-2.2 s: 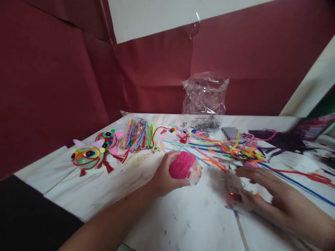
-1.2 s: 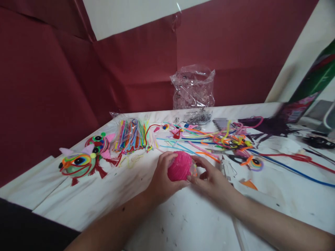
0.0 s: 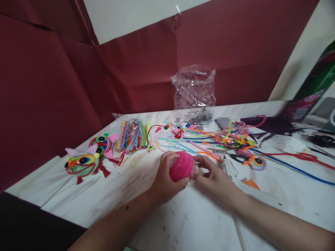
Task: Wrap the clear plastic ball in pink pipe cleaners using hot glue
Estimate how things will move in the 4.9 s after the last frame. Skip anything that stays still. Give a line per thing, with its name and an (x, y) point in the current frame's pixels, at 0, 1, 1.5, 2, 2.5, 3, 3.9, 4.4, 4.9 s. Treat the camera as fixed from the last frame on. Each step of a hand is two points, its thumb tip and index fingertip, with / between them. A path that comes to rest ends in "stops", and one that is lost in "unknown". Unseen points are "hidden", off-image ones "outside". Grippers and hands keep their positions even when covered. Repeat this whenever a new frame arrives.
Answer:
left hand: (185, 179)/(180, 158) (182, 176)/(176, 158) (183, 166)/(176, 157) (177, 162)/(175, 155) (187, 181)/(177, 155) (191, 190)/(181, 156) (184, 179)/(176, 159) stops
right hand: (191, 173)/(190, 161) (193, 177)/(189, 161) (192, 179)/(188, 159) (190, 176)/(186, 159) (198, 174)/(188, 167) (196, 171)/(197, 178) (196, 178)/(187, 177) (197, 182)/(183, 179) (197, 173)/(199, 182)

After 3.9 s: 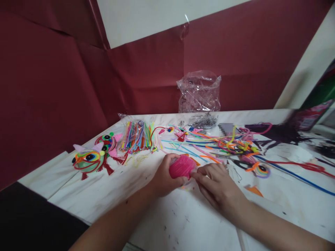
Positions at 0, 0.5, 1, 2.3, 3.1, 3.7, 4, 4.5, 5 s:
white hot glue gun: (235, 176) (235, 176) (235, 176) (235, 176) (234, 181) (294, 163) (287, 168) (283, 168) (283, 168)
left hand: (188, 180)/(180, 160) (188, 177)/(179, 160) (187, 178)/(178, 161) (184, 176)/(178, 160) (186, 174)/(179, 159) (188, 171)/(178, 158) (188, 176)/(179, 161) (186, 178)/(179, 161) (189, 184)/(181, 160)
right hand: (200, 180)/(190, 178) (200, 184)/(186, 180) (201, 175)/(203, 184) (214, 178)/(218, 187) (252, 199)/(244, 194) (296, 175)/(292, 171) (286, 177)/(283, 173) (189, 170)/(185, 160) (189, 168)/(185, 159)

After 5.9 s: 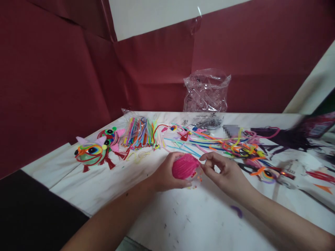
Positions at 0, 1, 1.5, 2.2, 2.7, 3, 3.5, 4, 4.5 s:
clear plastic ball wrapped in pink pipe cleaners: (187, 171) (185, 169) (188, 170) (187, 172) (188, 171) (189, 167) (191, 159) (189, 165) (188, 168)
left hand: (192, 187)/(185, 157) (190, 176)/(182, 155) (185, 171)/(181, 157) (185, 166)/(181, 159) (186, 168)/(181, 159) (175, 155)/(178, 155) (170, 154)/(169, 160) (186, 169)/(180, 157) (187, 170)/(178, 159)
right hand: (203, 165)/(201, 166) (197, 168)/(198, 162) (193, 183)/(189, 155) (193, 185)/(188, 156) (193, 185)/(187, 156) (191, 177)/(192, 152) (198, 163)/(193, 147) (192, 176)/(195, 150) (192, 180)/(191, 154)

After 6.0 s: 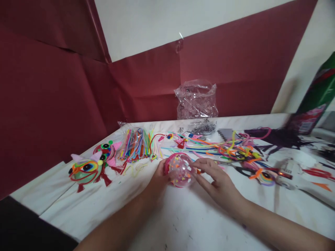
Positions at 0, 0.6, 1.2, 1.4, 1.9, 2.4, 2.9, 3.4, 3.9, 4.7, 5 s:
clear plastic ball wrapped in pink pipe cleaners: (178, 169) (179, 172) (181, 172) (178, 169) (181, 170) (177, 166) (182, 172) stops
left hand: (178, 171)/(174, 160) (183, 177)/(174, 161) (189, 184)/(172, 162) (186, 180)/(169, 160) (184, 184)/(174, 160) (184, 177)/(168, 157) (186, 186)/(175, 159) (179, 176)/(175, 164) (163, 160)/(169, 159) (188, 195)/(175, 157) (188, 193)/(176, 158)
right hand: (196, 173)/(190, 167) (198, 175)/(195, 181) (197, 176)/(197, 183) (198, 174)/(195, 177) (195, 179)/(201, 189) (199, 173)/(201, 180) (187, 185)/(188, 157) (186, 189)/(186, 162) (189, 183)/(186, 164) (192, 190)/(185, 158) (190, 188)/(186, 158)

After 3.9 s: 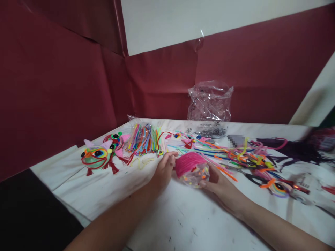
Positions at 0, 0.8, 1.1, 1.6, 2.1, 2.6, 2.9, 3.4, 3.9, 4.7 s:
clear plastic ball wrapped in pink pipe cleaners: (192, 170) (192, 171) (192, 171) (192, 173) (191, 173) (190, 177) (191, 178) (188, 172) (184, 167) (184, 166)
left hand: (174, 155)/(178, 155) (197, 191)/(185, 153) (197, 190)/(186, 154) (190, 175)/(185, 156) (191, 173)/(184, 159) (189, 176)/(183, 162) (191, 178)/(184, 162) unknown
right hand: (199, 180)/(196, 162) (203, 186)/(196, 156) (201, 184)/(197, 156) (201, 185)/(198, 157) (201, 176)/(195, 159) (196, 187)/(194, 162) (195, 191)/(194, 164) (241, 138)/(237, 136) (296, 120)/(294, 123) (229, 155)/(229, 151)

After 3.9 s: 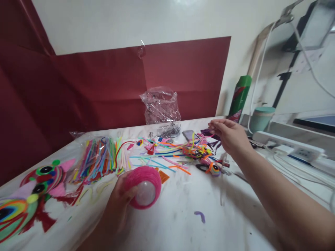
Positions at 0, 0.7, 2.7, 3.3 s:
clear plastic ball wrapped in pink pipe cleaners: (142, 187) (145, 183) hidden (139, 193)
pink pipe cleaner: (212, 135) (212, 135) (213, 107) (150, 161)
dark purple tassel: hidden hidden (221, 131) (170, 204)
right hand: (212, 121)/(213, 123) (184, 155)/(184, 150) (210, 110)/(209, 109) (154, 169)/(169, 181)

